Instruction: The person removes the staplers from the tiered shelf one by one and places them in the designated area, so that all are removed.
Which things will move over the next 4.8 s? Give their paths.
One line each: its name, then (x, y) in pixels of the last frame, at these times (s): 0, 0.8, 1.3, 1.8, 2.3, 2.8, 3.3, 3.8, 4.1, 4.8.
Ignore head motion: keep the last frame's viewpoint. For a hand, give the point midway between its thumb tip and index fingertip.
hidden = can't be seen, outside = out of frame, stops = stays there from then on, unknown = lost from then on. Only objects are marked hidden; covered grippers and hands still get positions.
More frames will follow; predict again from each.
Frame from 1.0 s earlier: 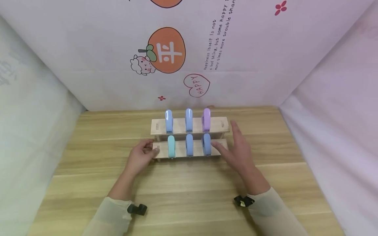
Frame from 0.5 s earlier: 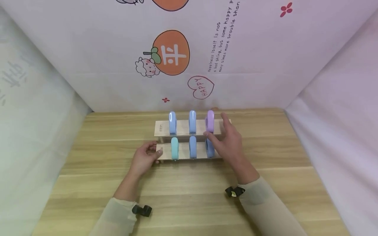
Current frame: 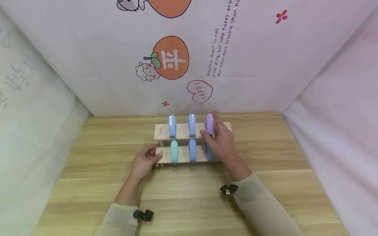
purple stapler: (210, 125) (209, 124) (214, 122) (221, 120) (230, 120) (237, 120) (241, 122) (242, 124) (243, 125) (242, 130)
right hand: (210, 121) (212, 118) (217, 117) (225, 116) (234, 116) (241, 116) (245, 118) (246, 120) (248, 122) (246, 127)

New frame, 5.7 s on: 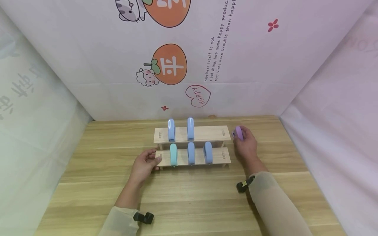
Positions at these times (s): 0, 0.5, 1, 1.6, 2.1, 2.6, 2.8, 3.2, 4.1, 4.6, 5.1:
right hand: (243, 132) (243, 132) (244, 129) (244, 124) (240, 122) (232, 121) (230, 121) (227, 121) (216, 123) (209, 124) (203, 127)

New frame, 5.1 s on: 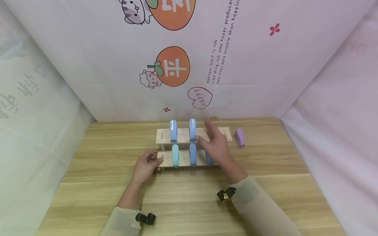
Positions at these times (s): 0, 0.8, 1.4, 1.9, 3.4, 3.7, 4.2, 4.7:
light blue stapler: (193, 130) (193, 130) (193, 129) (192, 128) (197, 126) (200, 126) (204, 125) (208, 125)
right hand: (205, 128) (198, 129) (195, 127) (195, 127) (201, 124) (204, 123) (208, 123) (212, 123)

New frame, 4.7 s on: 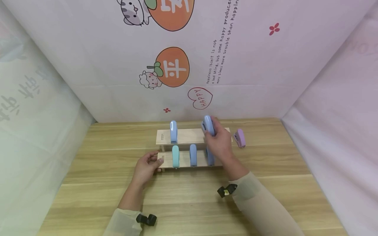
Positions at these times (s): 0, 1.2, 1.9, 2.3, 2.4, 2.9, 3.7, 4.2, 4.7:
light blue stapler: (209, 126) (219, 126) (225, 127) (230, 127) (231, 127) (236, 127) (243, 128) (246, 128) (249, 130)
right hand: (212, 124) (223, 124) (230, 125) (234, 125) (235, 124) (240, 125) (247, 126) (249, 125) (254, 127)

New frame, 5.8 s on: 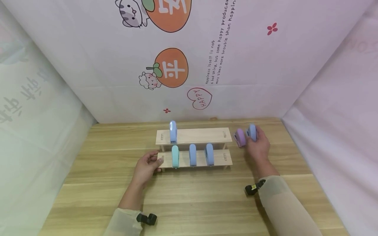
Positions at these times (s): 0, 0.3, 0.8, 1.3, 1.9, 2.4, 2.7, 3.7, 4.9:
right hand: (257, 131) (257, 132) (258, 134) (258, 135) (258, 136) (258, 135) (259, 134) (260, 128) (250, 124)

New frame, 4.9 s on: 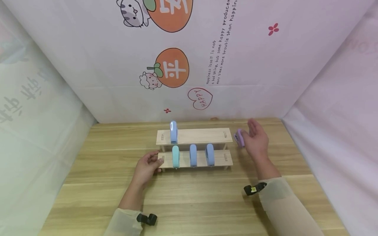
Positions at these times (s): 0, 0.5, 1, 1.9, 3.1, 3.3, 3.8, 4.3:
right hand: (250, 124) (246, 123) (241, 122) (224, 120) (203, 124) (200, 125) (193, 128) (186, 130)

